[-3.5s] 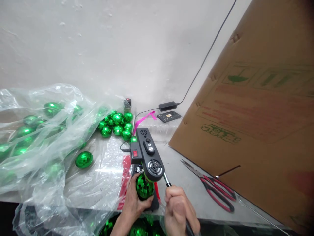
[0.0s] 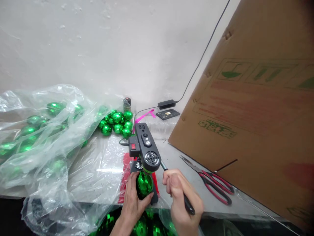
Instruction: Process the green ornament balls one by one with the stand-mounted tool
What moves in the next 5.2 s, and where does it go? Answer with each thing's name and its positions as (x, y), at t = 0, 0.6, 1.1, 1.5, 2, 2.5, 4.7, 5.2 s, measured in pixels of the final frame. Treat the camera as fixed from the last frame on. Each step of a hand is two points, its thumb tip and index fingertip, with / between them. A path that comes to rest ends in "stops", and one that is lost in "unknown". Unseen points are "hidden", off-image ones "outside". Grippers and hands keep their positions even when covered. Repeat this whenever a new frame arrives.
green faceted ornament ball: (127, 133) (127, 133) (127, 133) (127, 133) (127, 133) (127, 133) (122, 137) (116, 164)
left hand: (146, 191)/(137, 173) (149, 189)/(139, 170) (149, 189)/(139, 171) (149, 189)/(140, 170) (149, 189)/(140, 170) (149, 189)/(141, 170) (126, 142)/(122, 133) (119, 163)/(113, 156)
right hand: (172, 175)/(166, 193) (173, 177)/(166, 196) (172, 184)/(165, 202) (172, 185)/(165, 202) stops

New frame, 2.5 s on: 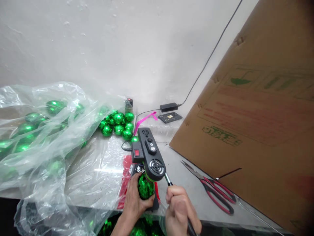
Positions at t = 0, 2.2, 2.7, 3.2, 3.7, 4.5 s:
green faceted ornament ball: (127, 135) (123, 139) (116, 167) (130, 182) (143, 187) (131, 181)
left hand: (149, 193)/(141, 174) (126, 144)/(123, 134) (119, 166)/(113, 158) (125, 178)/(124, 170) (144, 193)/(135, 173) (126, 175)/(129, 172)

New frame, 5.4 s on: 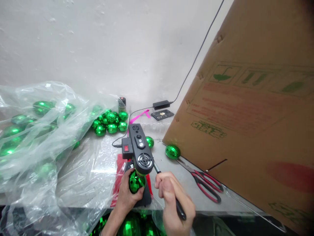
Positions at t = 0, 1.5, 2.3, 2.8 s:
right hand: (164, 179)/(158, 197) (165, 190)/(155, 205) stops

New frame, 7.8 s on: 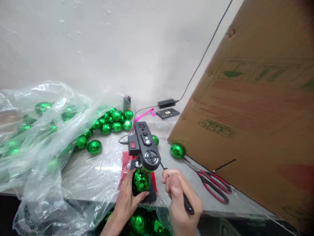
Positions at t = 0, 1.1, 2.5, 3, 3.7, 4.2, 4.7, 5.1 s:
green faceted ornament ball: (141, 181) (137, 178) (136, 176) (142, 179) (144, 181) stops
left hand: (143, 190)/(134, 170) (140, 184)/(132, 166) (135, 180)/(130, 166) (144, 186)/(135, 169) (146, 189)/(138, 170) (146, 192)/(137, 171) stops
right hand: (173, 174)/(166, 195) (173, 174)/(165, 193) (173, 174)/(165, 196) (172, 175)/(163, 194) (174, 174)/(165, 196) (173, 185)/(164, 202) stops

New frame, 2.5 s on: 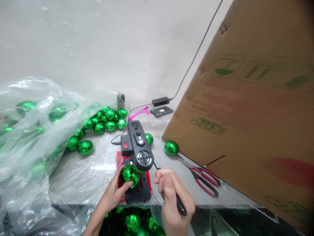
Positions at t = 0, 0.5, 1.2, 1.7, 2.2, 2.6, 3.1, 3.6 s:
green faceted ornament ball: (130, 176) (137, 178) (139, 180) stops
left hand: (130, 179)/(125, 165) (139, 185)/(130, 169) (141, 188)/(133, 169) (141, 190)/(132, 170) (141, 192)/(133, 171) stops
right hand: (166, 175)/(158, 196) (165, 175)/(156, 195) (167, 174)/(158, 197) (167, 184)/(157, 202) (168, 185)/(156, 203) (167, 186)/(156, 204) (164, 187)/(157, 205) (163, 187)/(157, 203)

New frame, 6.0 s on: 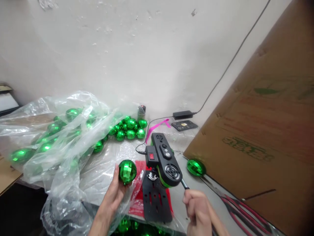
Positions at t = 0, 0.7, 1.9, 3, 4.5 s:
green faceted ornament ball: (127, 172) (153, 196) (158, 199) (158, 198) hidden
left hand: (121, 161)/(128, 166) (154, 204)/(144, 183) (160, 210)/(152, 186) (160, 208)/(153, 185) unknown
right hand: (196, 195)/(188, 219) (196, 196)/(189, 219) (197, 208)/(184, 226) (198, 206)/(186, 228) (194, 199)/(187, 219)

